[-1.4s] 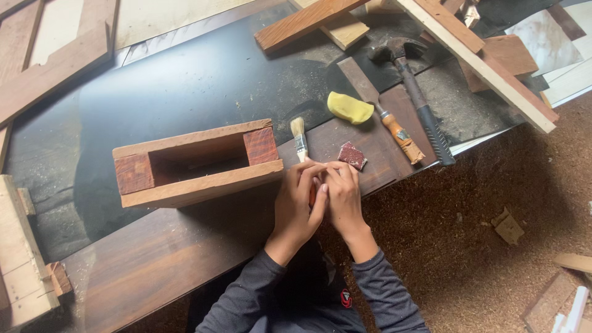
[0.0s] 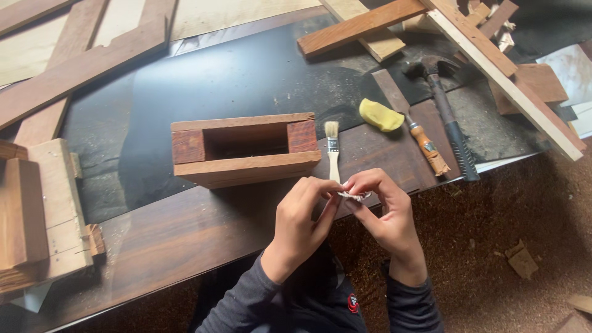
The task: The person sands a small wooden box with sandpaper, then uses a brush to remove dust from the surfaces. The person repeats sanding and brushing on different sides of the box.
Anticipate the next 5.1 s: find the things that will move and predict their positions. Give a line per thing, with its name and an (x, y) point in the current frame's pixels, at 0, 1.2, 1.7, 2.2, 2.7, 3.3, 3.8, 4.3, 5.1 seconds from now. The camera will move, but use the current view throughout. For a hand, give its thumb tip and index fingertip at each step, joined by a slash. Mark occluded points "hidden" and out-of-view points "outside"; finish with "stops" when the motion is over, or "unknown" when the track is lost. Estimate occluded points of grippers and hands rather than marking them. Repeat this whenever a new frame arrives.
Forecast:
small folded reddish sandpaper: (353, 195) (196, 149) (175, 150) (173, 156) (175, 146) (173, 158) (174, 162) (173, 170) (172, 164)
left hand: (336, 198)/(336, 187) (199, 187)/(151, 160) (217, 184)/(158, 150) (215, 186)/(157, 150) (215, 182)/(157, 149) (216, 183)/(160, 148) (218, 183)/(162, 148) stops
right hand: (348, 202)/(353, 192) (209, 158)/(206, 146) (190, 156)/(184, 147) (189, 159)/(182, 153) (188, 150)/(189, 145) (190, 162)/(185, 156) (190, 164)/(187, 159) (191, 168)/(185, 164) (192, 170)/(187, 163)

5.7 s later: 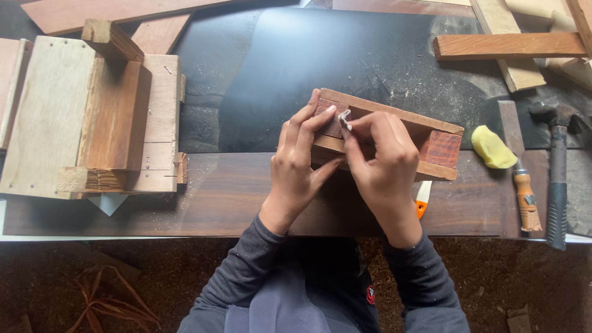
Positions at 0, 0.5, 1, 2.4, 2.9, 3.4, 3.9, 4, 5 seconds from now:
small folded reddish sandpaper: (345, 119) (352, 119) (352, 116) (344, 123) (352, 124) (347, 126) (348, 122) (353, 109) (355, 110)
right hand: (350, 131)/(356, 128) (352, 127)/(359, 127) (349, 121)/(357, 123) (345, 133)/(359, 117) (356, 125)/(360, 116) (354, 127)/(357, 118) (350, 122)/(359, 114) (360, 106)/(364, 99) (355, 103)/(362, 96)

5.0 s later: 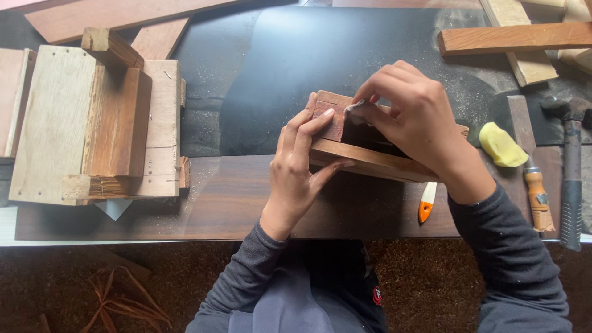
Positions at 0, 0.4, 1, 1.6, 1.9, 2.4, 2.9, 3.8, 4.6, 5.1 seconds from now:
small folded reddish sandpaper: (356, 112) (349, 104) (349, 119) (357, 104) (357, 107) (348, 128) (395, 127) (473, 184) (493, 199) hidden
paintbrush with white and orange handle: (429, 192) (429, 192) (429, 192) (429, 192) (429, 192) (429, 192) (429, 192) (429, 192) (504, 187) (438, 133)
left hand: (352, 163)/(330, 111) (351, 165)/(330, 113) (355, 164)/(328, 112) (353, 164)/(326, 112) (354, 164)/(327, 114) (352, 165)/(326, 114) (360, 164)/(334, 115) (462, 223)/(466, 194) (489, 242)/(492, 210) (372, 182)/(368, 167)
right hand: (357, 105)/(363, 98) (351, 103)/(362, 92) (347, 114)/(367, 107) (358, 101)/(368, 94) (358, 101)/(373, 97) (344, 123)/(358, 115) (393, 117)/(401, 113) (478, 178)/(483, 178) (498, 198)/(509, 184) (460, 138)/(444, 129)

